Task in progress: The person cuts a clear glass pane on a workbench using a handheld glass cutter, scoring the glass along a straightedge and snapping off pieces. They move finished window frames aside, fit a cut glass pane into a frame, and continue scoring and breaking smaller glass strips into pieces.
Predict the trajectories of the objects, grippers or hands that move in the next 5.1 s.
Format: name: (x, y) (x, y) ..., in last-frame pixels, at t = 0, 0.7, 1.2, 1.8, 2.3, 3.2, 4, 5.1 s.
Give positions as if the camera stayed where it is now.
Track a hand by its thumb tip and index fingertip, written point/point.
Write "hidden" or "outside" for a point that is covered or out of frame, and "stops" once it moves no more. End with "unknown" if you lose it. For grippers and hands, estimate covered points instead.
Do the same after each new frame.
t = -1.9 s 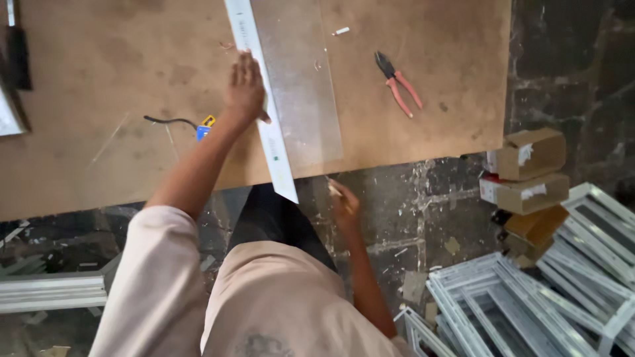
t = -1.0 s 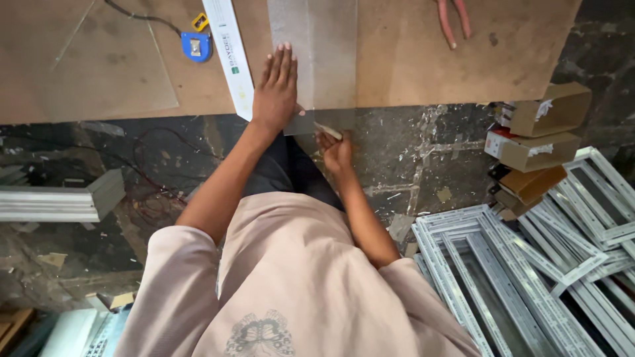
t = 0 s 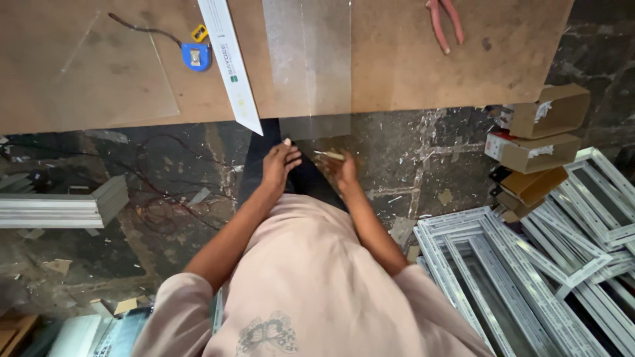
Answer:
yellow-handled glass cutter: (331, 156) (431, 19) stops
clear glass pane: (311, 60) (309, 32) (356, 24) outside outside outside outside outside
narrow clear glass strip: hidden hidden (282, 13) outside stops
left hand: (289, 140)/(294, 143) (279, 92)/(297, 114) (301, 62)/(284, 74) (309, 71)/(310, 59) outside outside outside outside
right hand: (344, 141)/(327, 144) (345, 77)/(341, 107) (363, 72)/(359, 103) (341, 30)/(327, 52) outside outside outside outside

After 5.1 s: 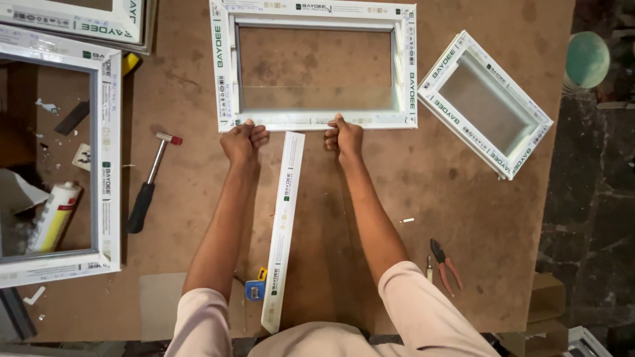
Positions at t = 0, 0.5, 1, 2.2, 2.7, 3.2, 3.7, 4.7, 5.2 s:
clear glass pane: (316, 101) (318, 99) (316, 99) (315, 83) (381, 100) (472, 83) (474, 83) (473, 75) (452, 65)
large white PVC louvre window frame: (316, 66) (316, 68) (314, 67) (310, 53) (351, 89) (433, 95) (436, 89) (442, 82) (429, 74)
left hand: (250, 117)/(254, 122) (251, 115)/(254, 121) (249, 120)/(245, 129) (211, 94)/(207, 110) (335, 194)/(341, 196) (378, 261)/(380, 259) (278, 272)/(278, 266) (268, 272)/(274, 264) (375, 219)/(378, 211)
right hand: (338, 110)/(328, 122) (337, 110)/(331, 127) (365, 116)/(372, 121) (352, 110)/(374, 102) (407, 105)/(418, 96) (501, 71)/(496, 58) (502, 64)/(505, 44) (484, 68)/(506, 37) (461, 76)/(478, 36)

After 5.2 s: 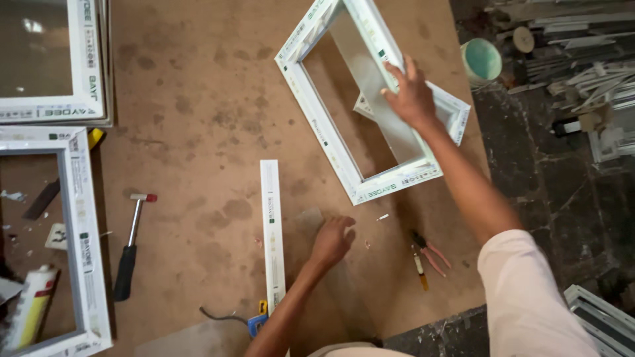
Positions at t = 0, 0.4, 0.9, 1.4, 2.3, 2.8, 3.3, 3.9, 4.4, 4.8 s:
clear glass pane: (375, 87) (362, 94) (348, 130) (347, 129) (270, 202) (298, 146) (287, 135) (285, 134) stops
large white PVC louvre window frame: (359, 97) (357, 94) (342, 99) (340, 99) (272, 94) (270, 103) (273, 104) (275, 106) (282, 105) (284, 104)
left hand: (352, 231)/(352, 223) (350, 139)/(349, 132) (367, 64)/(341, 55) (369, 87)/(342, 70) (314, 33)/(279, 60) (296, 39)/(268, 62) (300, 43)/(274, 65) (303, 47)/(275, 69) (303, 51)/(281, 58) (304, 50)/(277, 59)
right hand: (384, 94)/(387, 62) (361, 87)/(372, 80) (335, 99)/(341, 95) (334, 93)/(337, 88) (271, 213)/(264, 202) (294, 157)/(286, 147) (297, 139)/(287, 127) (302, 139)/(291, 126) stops

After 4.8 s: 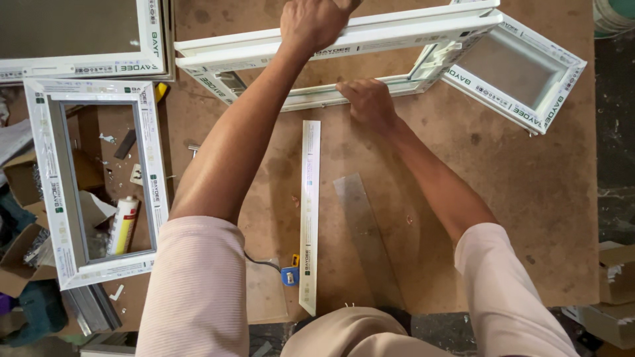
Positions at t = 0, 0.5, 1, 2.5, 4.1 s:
clear glass pane: (332, 93) (332, 93) (331, 93) (333, 96) (317, 75)
large white PVC louvre window frame: (335, 62) (334, 62) (335, 62) (326, 64) (301, 29)
left hand: outside/(332, 9) outside/(336, 7) outside/(335, 8) (347, 5)/(328, 13) outside
right hand: (354, 97)/(339, 87) (353, 100)/(339, 91) (355, 96)/(341, 86) (345, 98)/(331, 87) (371, 171)/(378, 156)

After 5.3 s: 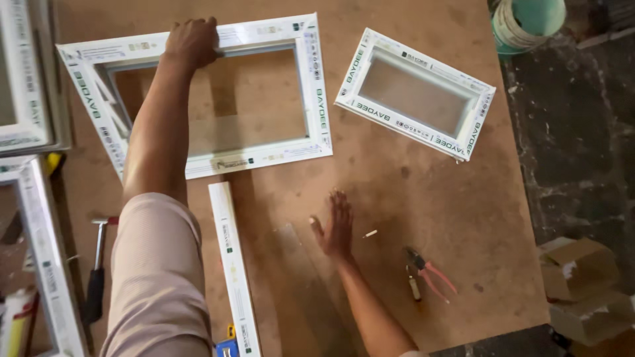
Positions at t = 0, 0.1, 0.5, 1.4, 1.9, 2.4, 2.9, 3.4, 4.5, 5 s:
clear glass pane: (223, 132) (228, 132) (230, 131) (219, 114) (219, 114) (219, 114) (219, 114) (219, 114) hidden hidden
narrow clear glass strip: (313, 283) (313, 283) (313, 283) (313, 283) (313, 283) (305, 285) (312, 280) (355, 280) (359, 273) (357, 281)
large white PVC louvre window frame: (203, 101) (208, 102) (217, 109) (213, 111) (213, 111) (213, 111) (213, 111) (213, 111) (213, 111) hidden
small white cigarette-like stick: (370, 234) (370, 234) (370, 234) (354, 220) (406, 187) (472, 175) stops
left hand: (222, 52)/(213, 27) (226, 54)/(219, 33) (234, 48)/(226, 27) outside outside outside outside outside/(313, 354) (267, 333)/(240, 336) (267, 330)/(241, 335)
right hand: (311, 217)/(332, 193) (312, 221)/(332, 197) (316, 222)/(333, 198) (349, 214)/(348, 201) (395, 194)/(402, 180) (346, 329)/(342, 306) (328, 327)/(332, 294) (364, 319)/(378, 288) (394, 314)/(415, 313) (388, 318)/(407, 308)

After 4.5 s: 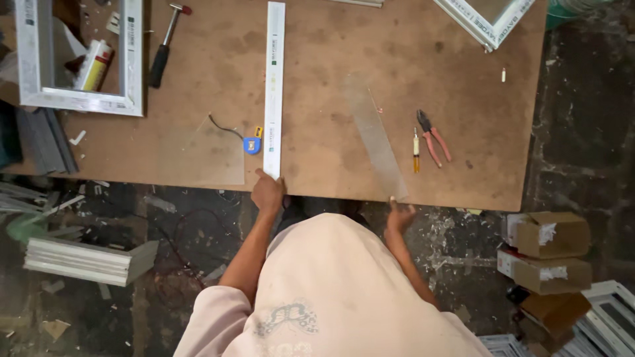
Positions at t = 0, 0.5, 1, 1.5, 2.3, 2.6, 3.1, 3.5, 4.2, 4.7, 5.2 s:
white PVC profile straightedge: (274, 94) (276, 87) (277, 95) (276, 110) stops
yellow-handled glass cutter: (416, 149) (416, 149) (416, 149) (413, 145) (378, 107) (369, 106) (369, 100) (370, 100) (386, 139) (407, 189) (415, 209)
narrow clear glass strip: (377, 137) (376, 136) (367, 133) (358, 135) (369, 148) (368, 147) (369, 143) (369, 145) (370, 141) (369, 142) (370, 150)
left hand: (282, 177)/(259, 173) (283, 175)/(261, 171) (289, 182)/(263, 173) (374, 199)/(363, 174) (379, 193)/(368, 160) (382, 191)/(368, 159) (381, 197)/(369, 159) (380, 197)/(369, 159) (378, 196)/(368, 157) (376, 196)/(364, 157) (374, 195)/(362, 156)
right hand: (393, 191)/(411, 197) (388, 189)/(408, 182) (379, 196)/(390, 184) (402, 153)/(406, 138) (377, 103)/(367, 96) (367, 106)/(364, 96) (366, 102)/(364, 90) (365, 102)/(362, 91) (383, 142)/(379, 132) (403, 195)/(399, 184) (411, 219)/(407, 206)

